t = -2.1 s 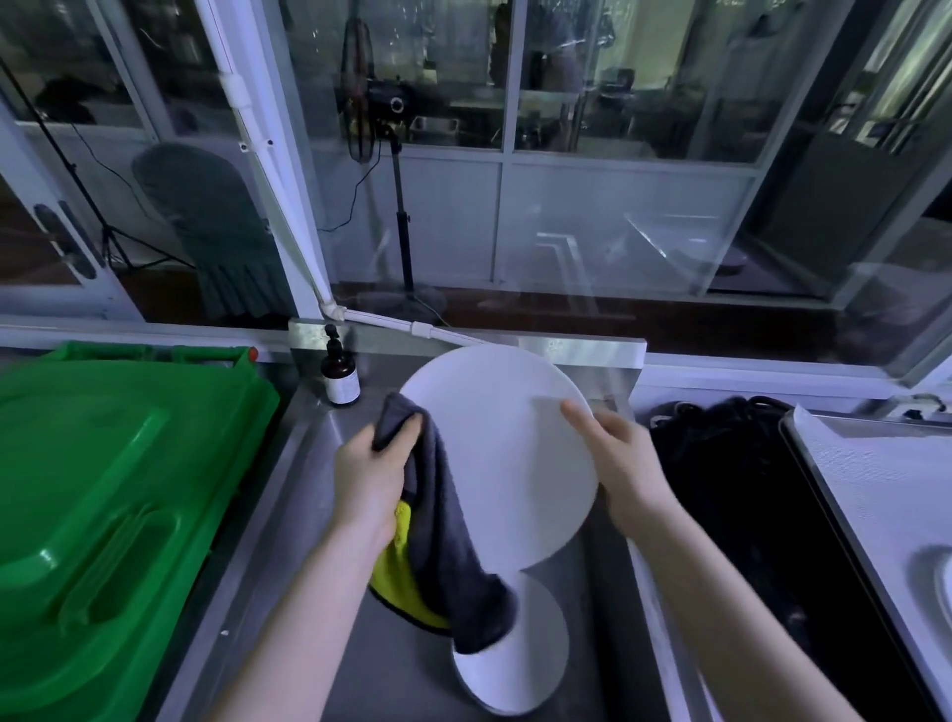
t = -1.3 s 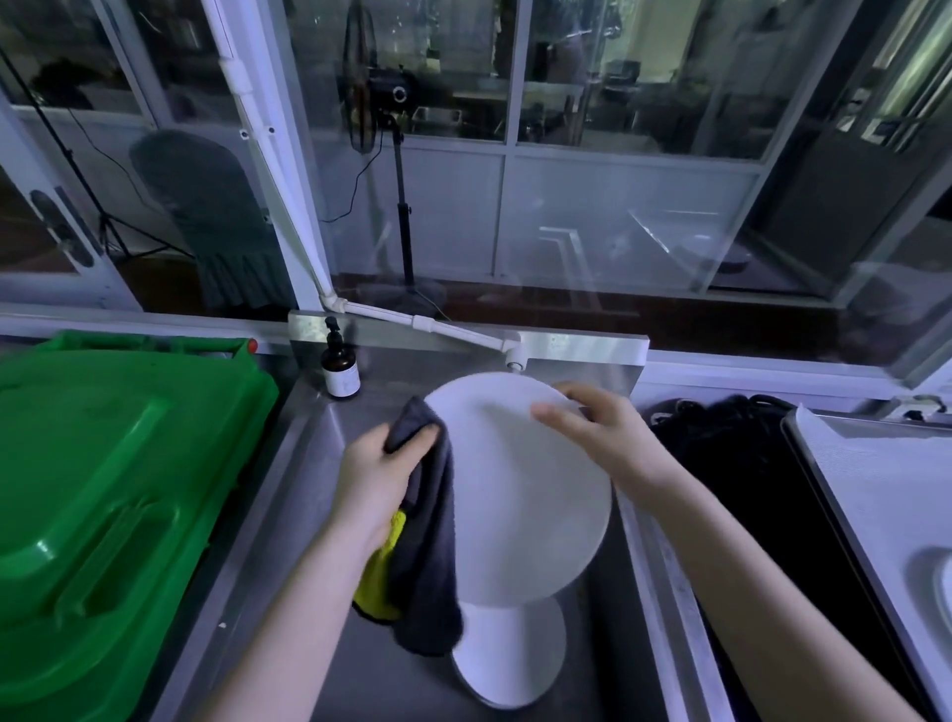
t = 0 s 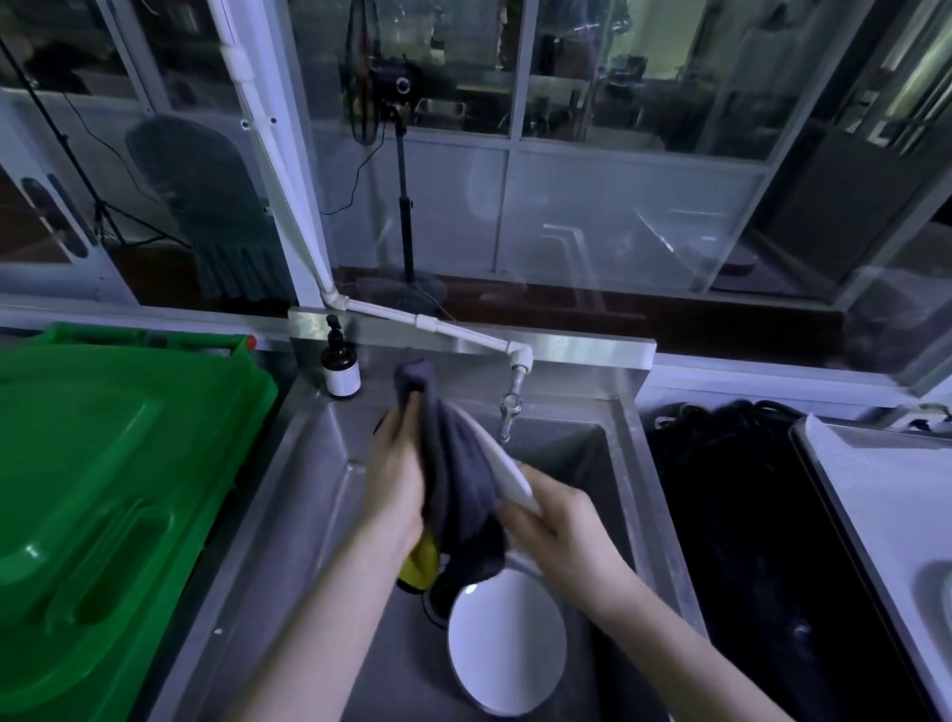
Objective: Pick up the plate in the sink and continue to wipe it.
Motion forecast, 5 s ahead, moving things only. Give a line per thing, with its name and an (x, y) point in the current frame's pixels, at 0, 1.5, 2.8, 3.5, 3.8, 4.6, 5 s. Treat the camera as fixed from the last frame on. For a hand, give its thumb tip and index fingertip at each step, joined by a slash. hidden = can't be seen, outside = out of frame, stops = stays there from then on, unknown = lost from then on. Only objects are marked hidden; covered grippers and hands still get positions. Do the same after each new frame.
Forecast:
white plate: (488, 473) (518, 503) (523, 441) (513, 448) (514, 483) (524, 464) (553, 471)
gray and yellow cloth: (446, 488) (457, 538) (478, 538) (463, 477) (460, 530) (469, 521) (513, 578)
left hand: (389, 383)/(405, 369) (476, 435)/(474, 379) (473, 459)/(463, 406) (526, 480)/(524, 409) (499, 406)/(504, 360) (544, 463)/(540, 394) (468, 465)/(452, 442)
right hand: (486, 501)/(465, 473) (566, 436)/(526, 449) (588, 405)/(553, 405) (570, 413)/(531, 409) (549, 431)/(512, 438) (579, 436)/(530, 430) (629, 434)/(584, 443)

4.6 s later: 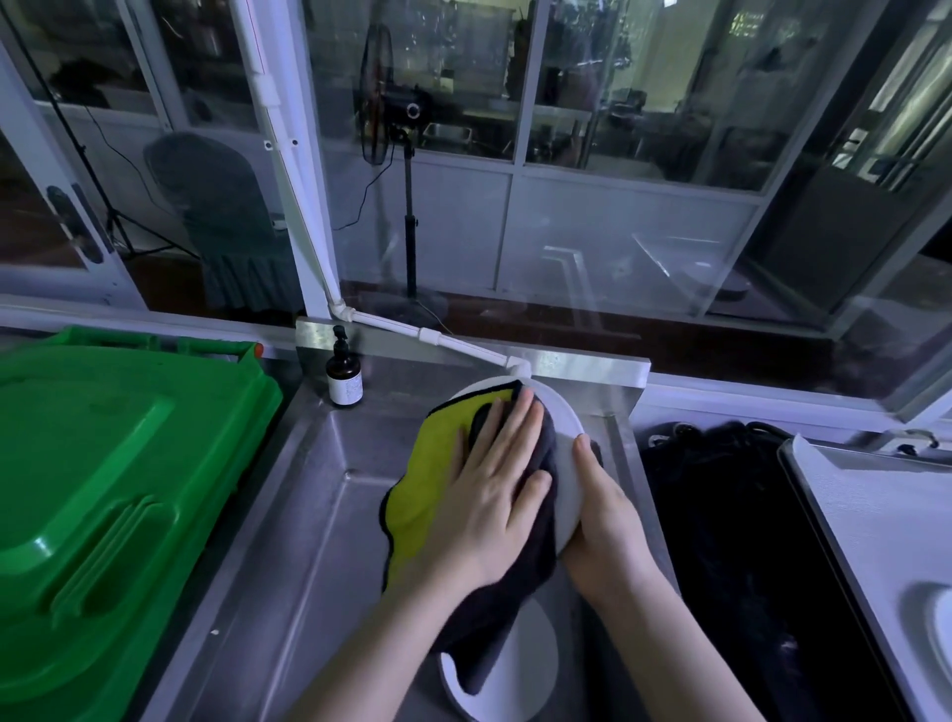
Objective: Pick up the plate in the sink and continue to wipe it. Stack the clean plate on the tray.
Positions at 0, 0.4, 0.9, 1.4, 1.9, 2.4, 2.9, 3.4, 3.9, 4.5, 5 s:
white plate: (521, 469) (542, 475) (587, 494) (572, 517) (692, 538) (932, 645) outside outside outside outside outside
gray and yellow cloth: (467, 521) (507, 582) (479, 580) (518, 647) (630, 663) (828, 707) outside outside outside (884, 690) (583, 624)
left hand: (539, 468)/(537, 403) (467, 471)/(452, 450) (499, 482)/(517, 467) (529, 521)/(531, 536) (653, 532)/(652, 505) (857, 621)/(886, 586) outside outside outside (843, 590)/(857, 571) (564, 550)/(538, 511)
right hand: (573, 443)/(526, 437) (619, 441)/(577, 449) (620, 481)/(614, 514) (619, 632)/(590, 550) (821, 601)/(832, 552) outside outside outside outside outside/(932, 656) (620, 587)/(605, 569)

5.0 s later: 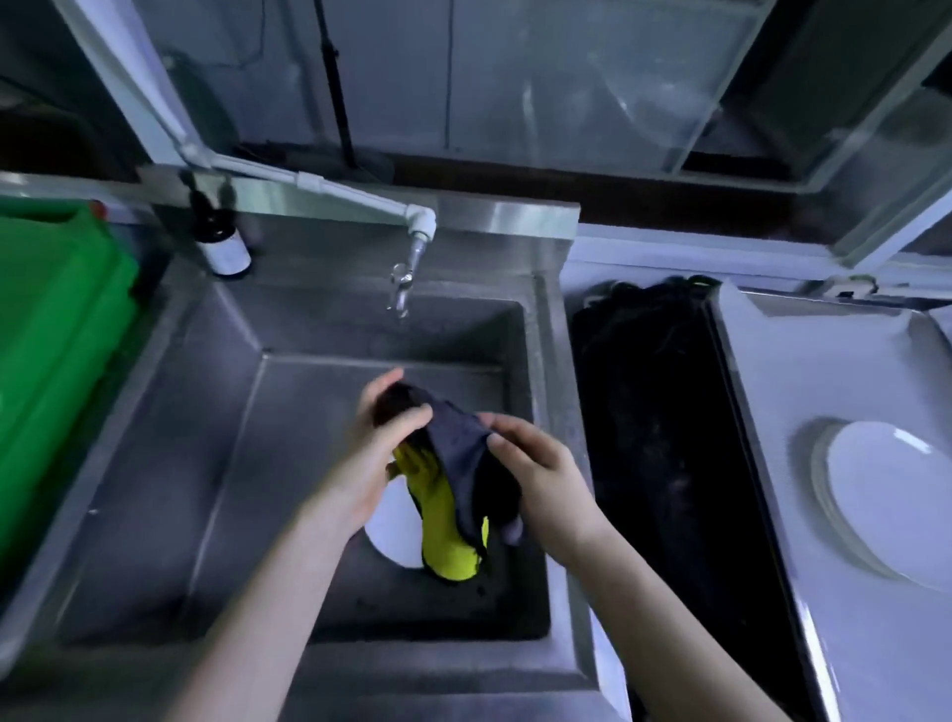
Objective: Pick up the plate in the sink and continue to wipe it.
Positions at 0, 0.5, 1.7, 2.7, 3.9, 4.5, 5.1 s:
white plate: (402, 524) (402, 524) (406, 501) (374, 433) (262, 369) (232, 303) (278, 257)
gray and yellow cloth: (446, 479) (340, 530) (338, 529) (249, 476) (85, 370) (168, 372) (214, 372)
left hand: (428, 408)/(409, 371) (359, 497)/(346, 494) (352, 514)/(347, 498) (219, 428)/(229, 413) (93, 251)/(97, 266) (226, 420)/(249, 375) (253, 335)/(287, 299)
right hand: (490, 442)/(473, 425) (435, 464)/(428, 459) (445, 501)/(444, 485) (430, 451)/(425, 424) (315, 406)/(314, 367) (290, 351)/(279, 324) (345, 312)/(333, 282)

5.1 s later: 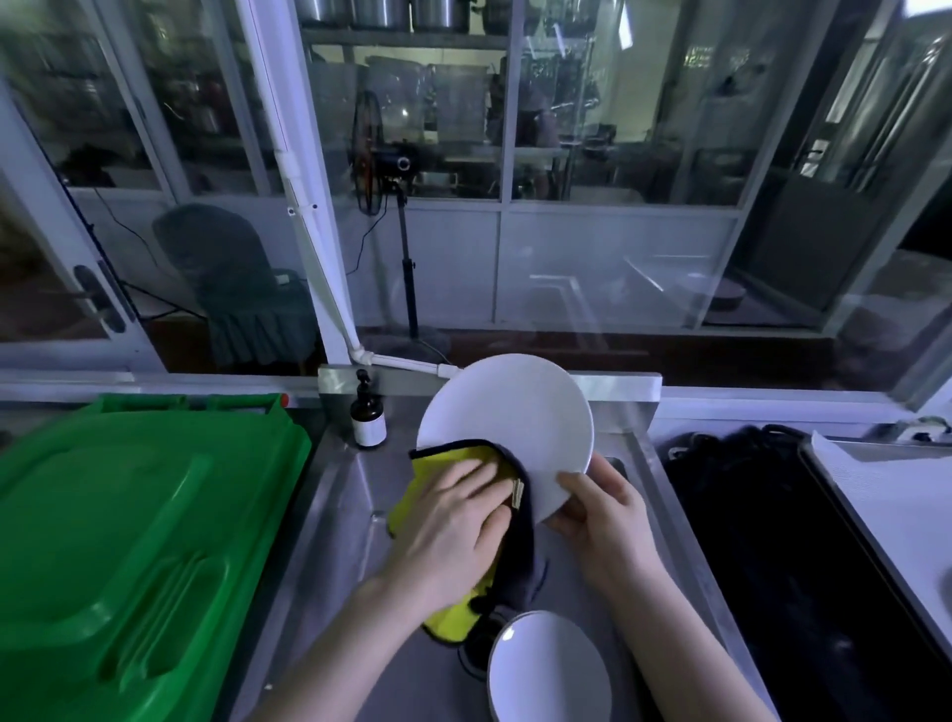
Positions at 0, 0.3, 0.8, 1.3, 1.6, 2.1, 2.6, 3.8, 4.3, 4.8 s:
white plate: (504, 442) (497, 452) (493, 469) (513, 455) (520, 466) (518, 476) (514, 511) (518, 469) (541, 486) (535, 490)
gray and yellow cloth: (469, 536) (470, 502) (454, 482) (478, 490) (447, 488) (471, 489) (452, 500) (477, 563) (456, 515) (489, 554)
left hand: (507, 504)/(511, 473) (495, 459)/(484, 405) (510, 464)/(511, 421) (529, 494)/(523, 450) (502, 440)/(496, 404) (539, 479)/(534, 435) (470, 419)/(472, 413) (445, 449)/(449, 476) (475, 429)/(469, 432) (456, 453)/(461, 459)
right hand: (554, 482)/(545, 459) (537, 496)/(528, 458) (530, 508)/(513, 475) (557, 487)/(543, 456) (568, 488)/(556, 453) (556, 505)/(540, 476) (583, 495)/(557, 468) (602, 428)/(595, 413) (596, 408)/(598, 405) (592, 417)/(617, 462)

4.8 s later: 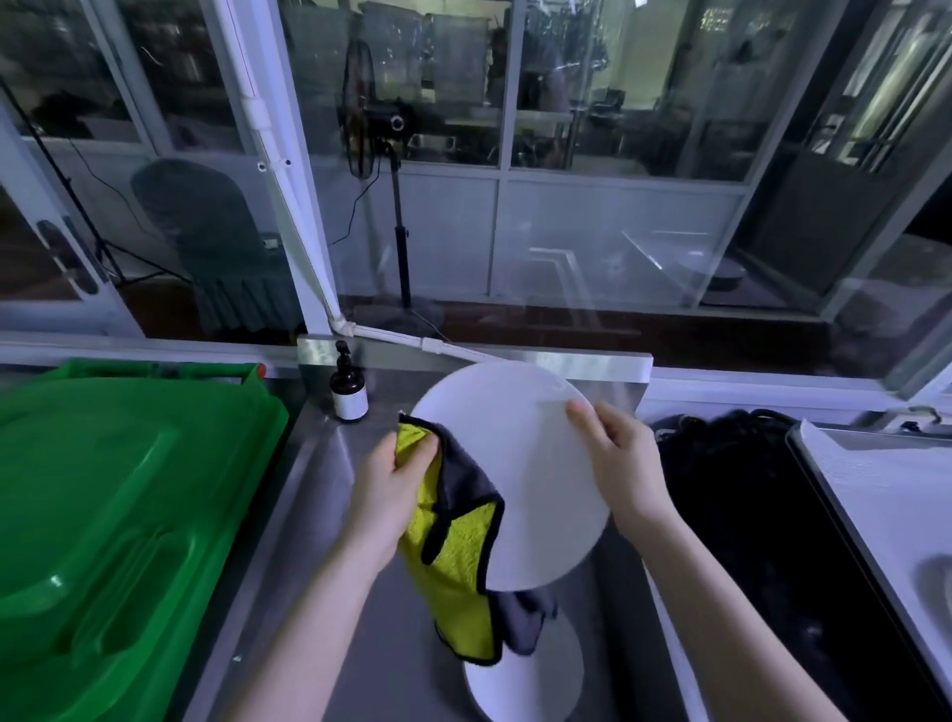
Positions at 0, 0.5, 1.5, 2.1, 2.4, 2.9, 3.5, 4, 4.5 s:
white plate: (509, 475) (507, 436) (514, 543) (516, 504) (507, 457) (519, 541) (526, 532) (485, 454) (488, 443)
gray and yellow cloth: (458, 539) (463, 521) (426, 520) (434, 499) (441, 512) (422, 511) (447, 504) (458, 528) (413, 502)
left hand: (429, 434)/(434, 440) (428, 416)/(414, 422) (477, 456)/(476, 455) (472, 423)/(457, 439) (427, 409)/(434, 430) (497, 448)/(462, 464) (486, 442)/(460, 460) (407, 436)/(420, 445) (399, 405)/(412, 411)
right hand: (572, 401)/(596, 449) (602, 404)/(591, 450) (506, 427)/(569, 442) (519, 409)/(559, 431) (576, 389)/(601, 448) (512, 427)/(554, 449) (512, 422)/(541, 441) (563, 420)/(555, 455) (531, 499)/(492, 479)

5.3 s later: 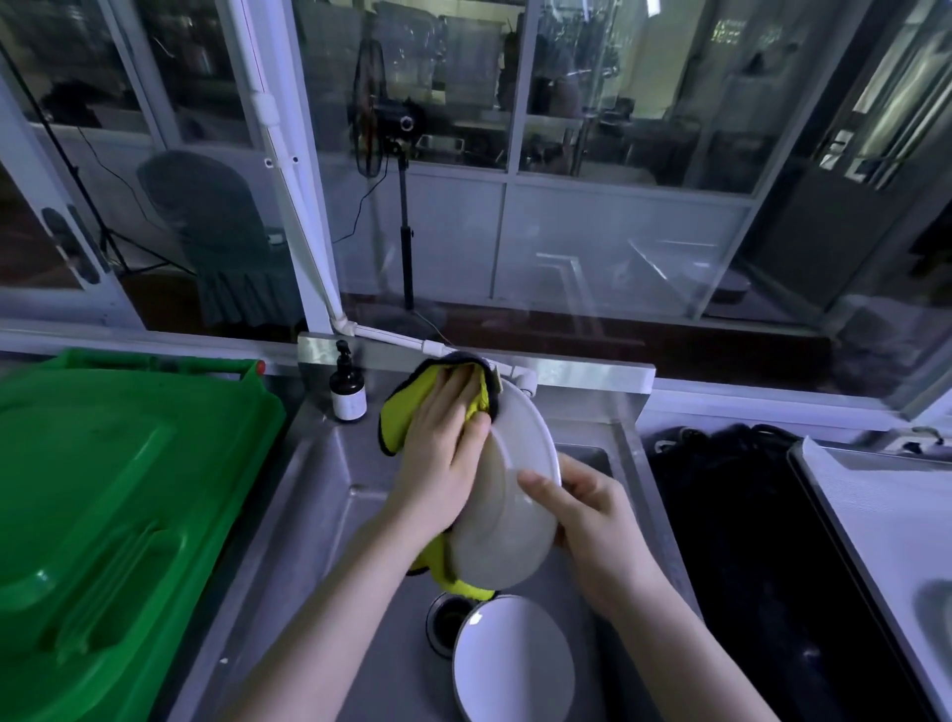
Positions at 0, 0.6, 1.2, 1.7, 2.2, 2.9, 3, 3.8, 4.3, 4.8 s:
white plate: (498, 484) (516, 484) (520, 446) (527, 425) (513, 436) (525, 435) (514, 439) (510, 489) (529, 456) (484, 486)
gray and yellow cloth: (439, 454) (427, 499) (422, 493) (450, 511) (470, 535) (451, 527) (470, 474) (465, 489) (479, 555) (431, 553)
left hand: (477, 411)/(477, 379) (439, 455)/(440, 411) (436, 453)/(432, 408) (483, 502)/(485, 458) (486, 462)/(504, 420) (487, 471)/(490, 414) (509, 473)/(521, 413) (521, 413)/(536, 375) (473, 500)/(478, 446) (433, 464)/(434, 426)
right hand: (523, 472)/(505, 472) (568, 486)/(540, 472) (581, 445)/(555, 430) (585, 421)/(570, 407) (558, 438)/(535, 430) (574, 431)/(551, 423) (559, 436)/(537, 430) (536, 472)/(514, 465) (585, 455)/(559, 443) (518, 480)/(500, 480)

